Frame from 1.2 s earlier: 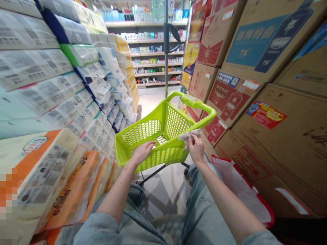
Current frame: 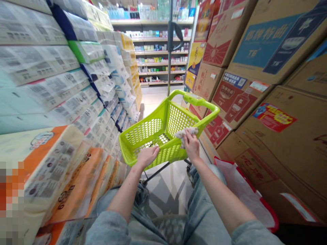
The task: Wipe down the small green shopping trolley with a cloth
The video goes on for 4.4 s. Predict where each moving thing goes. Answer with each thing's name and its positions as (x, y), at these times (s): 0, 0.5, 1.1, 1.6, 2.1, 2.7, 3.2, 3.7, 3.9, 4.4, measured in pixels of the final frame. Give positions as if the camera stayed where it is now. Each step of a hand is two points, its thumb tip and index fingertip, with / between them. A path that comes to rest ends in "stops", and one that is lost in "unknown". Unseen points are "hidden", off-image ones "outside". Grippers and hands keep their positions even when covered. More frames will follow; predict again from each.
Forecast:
grey-white wiping cloth: (185, 134) (184, 136) (181, 150) (178, 148) (182, 149) (182, 149) (186, 151) stops
left hand: (159, 148)/(158, 152) (161, 150)/(158, 154) (162, 149)/(159, 153) (162, 150)/(159, 153) (163, 150)/(159, 154) (163, 149)/(160, 153) stops
right hand: (185, 137)/(184, 130) (183, 139)/(181, 132) (182, 151)/(180, 147) (176, 150)/(174, 146) (182, 151)/(181, 147) (181, 151)/(179, 146) (186, 146)/(187, 147) (187, 146)/(186, 148) unknown

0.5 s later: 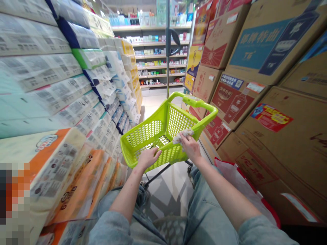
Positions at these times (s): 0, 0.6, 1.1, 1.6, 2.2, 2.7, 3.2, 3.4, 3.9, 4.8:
grey-white wiping cloth: (182, 137) (181, 151) (177, 149) (181, 150) (181, 150) (185, 152) (187, 152) (187, 153) (185, 154) (181, 150)
right hand: (182, 140)/(180, 133) (181, 152)/(180, 148) (176, 151)/(174, 147) (181, 152)/(180, 147) (180, 152)/(178, 147) (186, 147)/(186, 148) (187, 147)/(186, 149) unknown

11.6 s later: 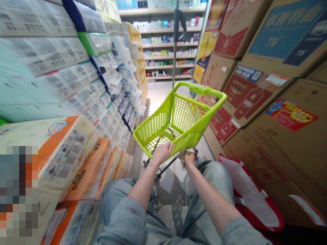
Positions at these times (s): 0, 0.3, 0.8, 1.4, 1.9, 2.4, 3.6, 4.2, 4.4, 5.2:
grey-white wiping cloth: (183, 157) (183, 150) (181, 160) (180, 152) (181, 154) (178, 153) (178, 158) (179, 160) (177, 158) (176, 158)
left hand: (173, 145)/(171, 147) (174, 145)/(171, 148) (173, 145)/(170, 147) (174, 144)/(171, 147) (174, 144)/(172, 145) (167, 148)/(168, 142) (166, 151)/(163, 149) (169, 151)/(166, 149) stops
right hand: (185, 149)/(186, 150) (182, 145)/(183, 145) (181, 156)/(182, 154) (179, 149)/(179, 147) (182, 149)/(182, 147) (176, 152)/(173, 149) (177, 153)/(175, 151) (178, 158)/(174, 155) (178, 154)/(176, 151) (178, 152)/(176, 149)

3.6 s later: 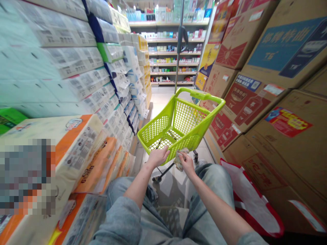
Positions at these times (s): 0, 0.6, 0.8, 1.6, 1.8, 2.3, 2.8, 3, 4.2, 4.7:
grey-white wiping cloth: (180, 159) (181, 161) (179, 159) (179, 159) (178, 161) (180, 152) (178, 161) (175, 159) (176, 158) (175, 160)

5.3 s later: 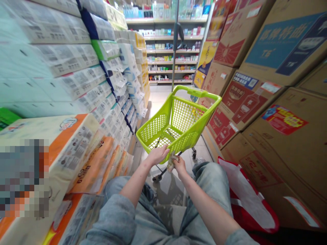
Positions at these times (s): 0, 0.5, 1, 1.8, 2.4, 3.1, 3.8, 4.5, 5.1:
grey-white wiping cloth: (172, 163) (169, 163) (169, 155) (181, 138) (181, 137) (177, 139) (190, 134) (182, 140) (191, 129)
left hand: (169, 149)/(167, 149) (165, 150)/(163, 152) (166, 149)/(164, 151) (168, 150)/(165, 153) (170, 154)/(167, 154) (167, 157)/(163, 158) (170, 159)/(166, 160) (174, 157)/(172, 157) (186, 163)/(183, 159)
right hand: (174, 159)/(174, 156) (169, 158)/(169, 159) (170, 147)/(171, 148) (181, 138)/(179, 136) (184, 134)/(182, 132) (179, 137)/(177, 135) (192, 134)/(190, 132) (179, 141)/(177, 140) (188, 130)/(186, 128)

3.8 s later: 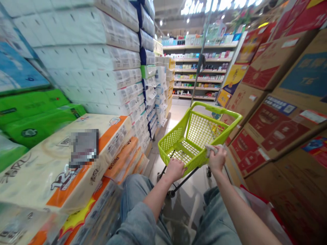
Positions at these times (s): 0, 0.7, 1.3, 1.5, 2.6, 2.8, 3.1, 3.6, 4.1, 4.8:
small green shopping trolley: (193, 143) (193, 141) (192, 141) (192, 142) (190, 141) (190, 141) (188, 140) stops
grey-white wiping cloth: (211, 149) (202, 153) (212, 145) (211, 144) (209, 157) (209, 157) (210, 156) (209, 163) (211, 161) (214, 174)
left hand: (187, 169)/(183, 169) (191, 168)/(189, 168) (203, 177)/(200, 172) (193, 167)/(187, 167) (196, 166)/(186, 168) (196, 166)/(185, 168) (196, 162)/(187, 167) stops
right hand: (212, 150)/(211, 147) (198, 153)/(196, 152) (208, 145)/(207, 143) (209, 144)/(208, 143) (207, 159)/(205, 157) (207, 158)/(205, 156) (207, 157)/(205, 155) (207, 164)/(204, 162) (210, 162)/(213, 157) (216, 170)/(215, 170)

